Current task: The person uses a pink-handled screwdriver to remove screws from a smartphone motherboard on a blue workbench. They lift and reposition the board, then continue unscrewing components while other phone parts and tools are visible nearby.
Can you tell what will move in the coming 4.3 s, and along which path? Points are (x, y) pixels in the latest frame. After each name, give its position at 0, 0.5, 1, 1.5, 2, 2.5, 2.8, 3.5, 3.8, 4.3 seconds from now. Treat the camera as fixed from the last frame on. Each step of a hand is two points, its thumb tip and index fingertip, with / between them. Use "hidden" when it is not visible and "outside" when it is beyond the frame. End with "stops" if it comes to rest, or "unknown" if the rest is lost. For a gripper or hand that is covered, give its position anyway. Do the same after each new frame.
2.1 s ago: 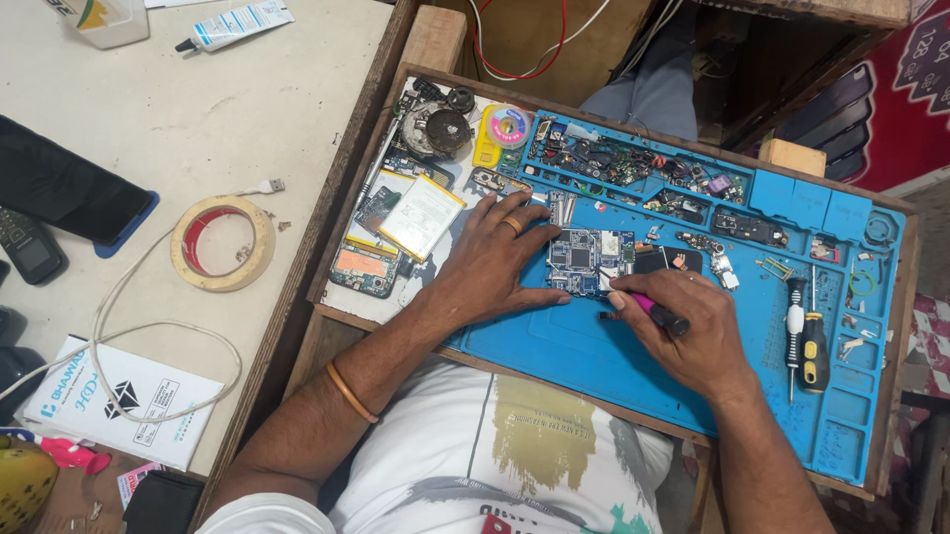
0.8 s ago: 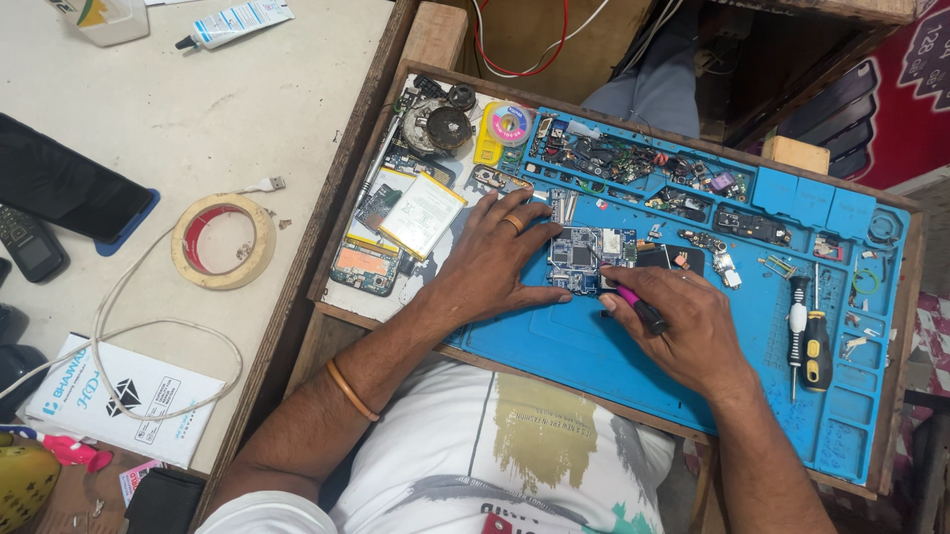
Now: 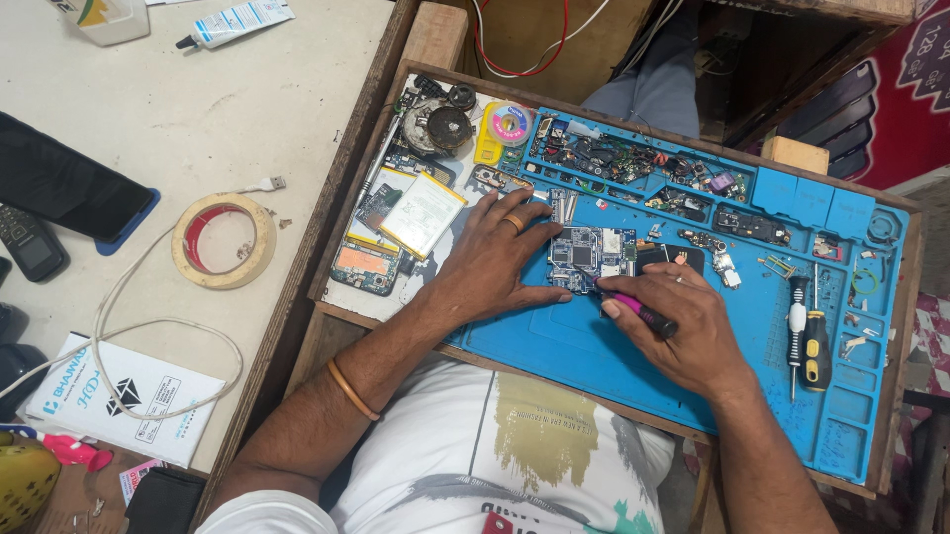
pink-handled screwdriver: (631, 303) (660, 296) (657, 291) (655, 292) (643, 292) (648, 293) (651, 296) (648, 300) (636, 297) (627, 301)
right hand: (604, 310)/(603, 284) (631, 289)/(630, 280) (629, 285)/(630, 268) (626, 288)/(628, 273) (621, 291)/(623, 270) (623, 291)/(624, 274) (623, 291)/(624, 277) (620, 296)/(619, 280) (611, 301)/(612, 278) (602, 310)/(603, 280)

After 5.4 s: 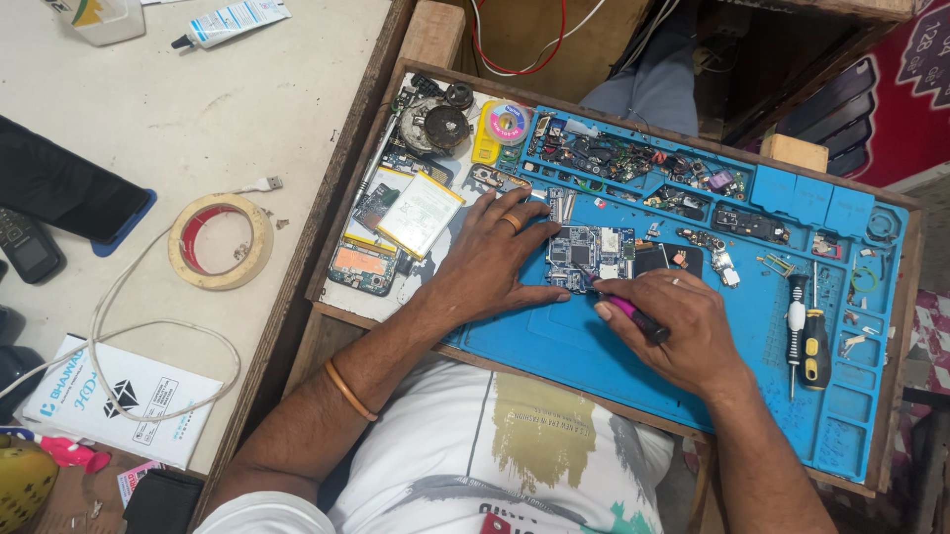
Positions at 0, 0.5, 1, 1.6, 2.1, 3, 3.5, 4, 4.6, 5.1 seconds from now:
pink-handled screwdriver: (625, 307) (627, 307) (620, 309) (619, 307) (621, 322) (629, 311) (636, 300) stops
right hand: (600, 311)/(601, 285) (600, 312)/(605, 287) (596, 316)/(597, 291) (595, 316)/(594, 287) (587, 326)/(587, 300) (593, 315)/(594, 279) (604, 299)/(609, 270) (609, 295)/(619, 276) stops

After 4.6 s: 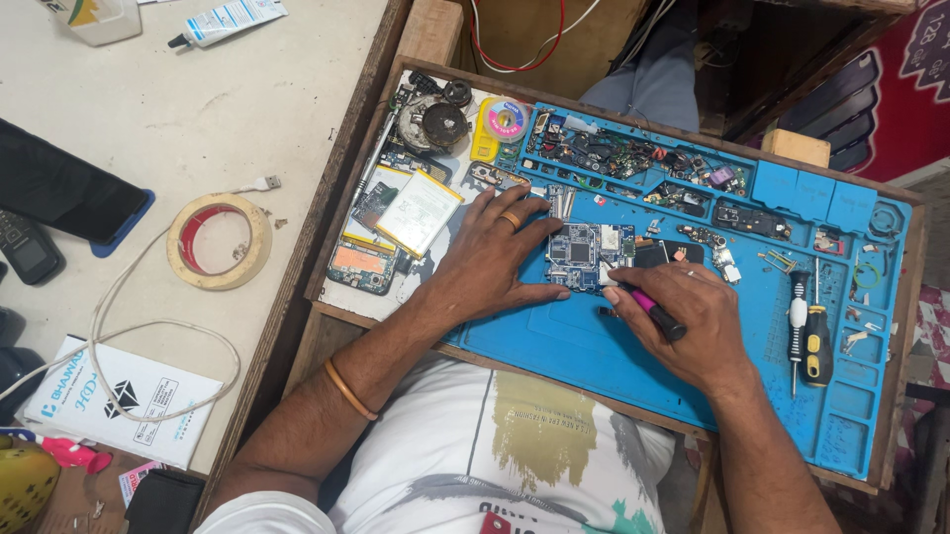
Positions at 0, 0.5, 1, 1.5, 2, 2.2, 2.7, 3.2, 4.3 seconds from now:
pink-handled screwdriver: (644, 300) (642, 302) (641, 302) (657, 299) (932, 354) hidden hidden hidden (940, 404)
wooden tray with blue repair mat: (612, 273) (612, 273) (612, 273) (612, 273) (612, 273) (618, 275) (629, 273) (637, 275) (628, 285)
left hand: (564, 299)/(555, 225) (563, 301)/(554, 227) (564, 301)/(554, 228) (562, 301)/(552, 227) (542, 184)/(546, 120) (531, 103)/(511, 86) (520, 83)/(497, 91) (511, 78)/(495, 79) (516, 53)/(477, 85)
right hand: (609, 294)/(617, 277) (608, 294)/(617, 277) (607, 295)/(616, 278) (622, 284)/(621, 271) (890, 310)/(886, 300) (910, 359)/(906, 352) (898, 368)/(879, 368) (903, 392)/(877, 395) (909, 401)/(891, 387)

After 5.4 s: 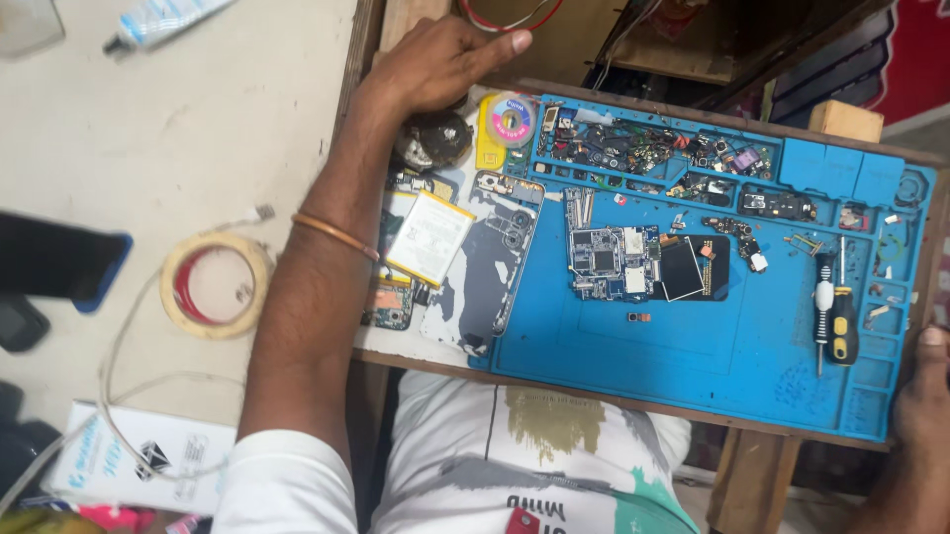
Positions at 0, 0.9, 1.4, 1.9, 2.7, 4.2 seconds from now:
blue motherboard with two silver slots: (615, 261) (615, 261) (615, 261) (615, 261) (616, 277) (611, 286)
left hand: (521, 46)/(469, 87) (666, 136)/(669, 120) (654, 154)/(645, 139) (653, 193)/(645, 171) (603, 326)/(625, 248) (637, 292)/(613, 222)

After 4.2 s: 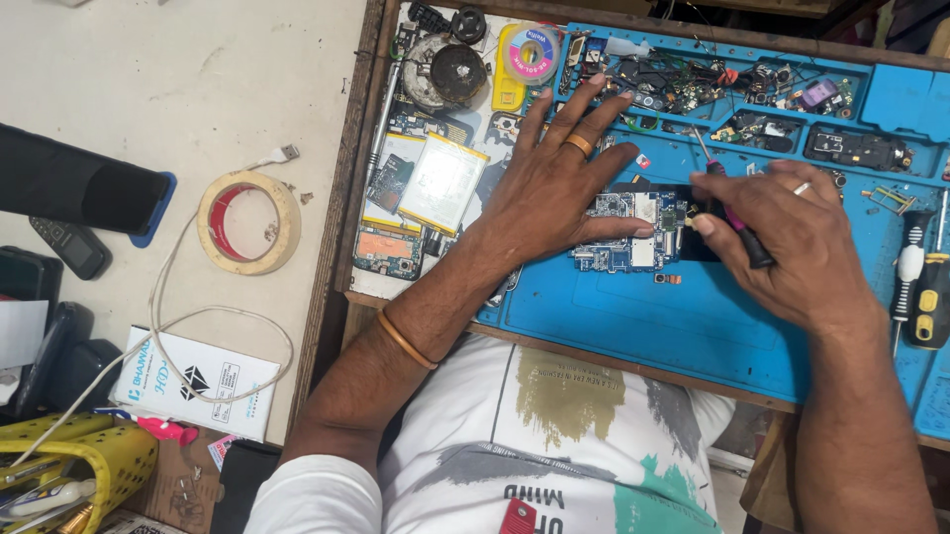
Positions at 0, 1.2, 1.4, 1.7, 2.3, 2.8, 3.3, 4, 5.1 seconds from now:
pink-handled screwdriver: (735, 217) (708, 221) (706, 217) (732, 214) (766, 190) (744, 202) (711, 220) (782, 213) (768, 222)
blue motherboard with two silver slots: (622, 231) (620, 232) (620, 232) (622, 234) (622, 231) (619, 210) (611, 157) (618, 212) (618, 206)
blue motherboard with long connector arm: hidden hidden hidden hidden hidden hidden (657, 236) (715, 231) (710, 238)
small black LCD screen: (710, 231) hidden hidden hidden (736, 235) (731, 224) hidden hidden hidden
left hand: (648, 237)/(629, 160) (645, 238)/(630, 179) (645, 238)/(631, 178) (643, 227)/(624, 171) (630, 217)/(615, 180) (618, 264)/(644, 179) (621, 221)/(623, 129) (625, 269)/(647, 179) (624, 258)/(637, 181)
right hand: (693, 229)/(699, 178) (678, 225)/(678, 189) (678, 221)/(678, 187) (704, 210)/(708, 183) (739, 192)/(737, 182) (683, 245)/(714, 185) (671, 278)/(688, 203) (737, 274)/(757, 202) (733, 281)/(745, 205)

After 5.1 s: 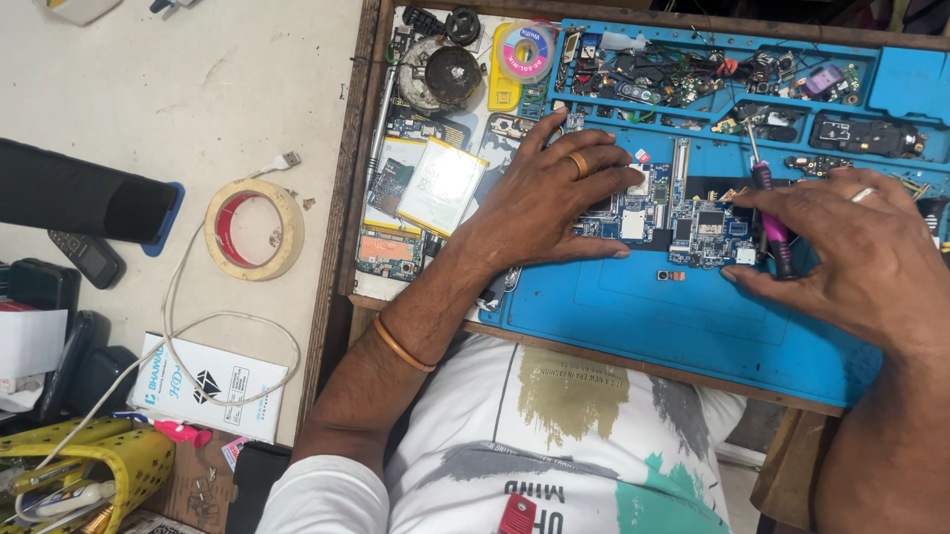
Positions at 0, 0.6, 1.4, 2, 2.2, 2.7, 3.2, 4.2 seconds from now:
pink-handled screwdriver: (770, 217) (766, 217) (737, 213) (727, 215) (741, 216) (773, 192) (756, 189) (851, 187)
left hand: (624, 257)/(635, 179) (626, 250)/(632, 177) (624, 244)/(633, 180) (623, 242)/(634, 191) (623, 241)/(630, 189) (623, 205)/(614, 178) (622, 200)/(614, 176) (624, 191)/(614, 170)
right hand: (737, 277)/(747, 200) (734, 282)/(746, 203) (708, 281)/(716, 199) (698, 283)/(702, 201) (699, 279)/(715, 199) (727, 214)/(745, 160) (736, 210)/(737, 179) (836, 178)/(838, 164)

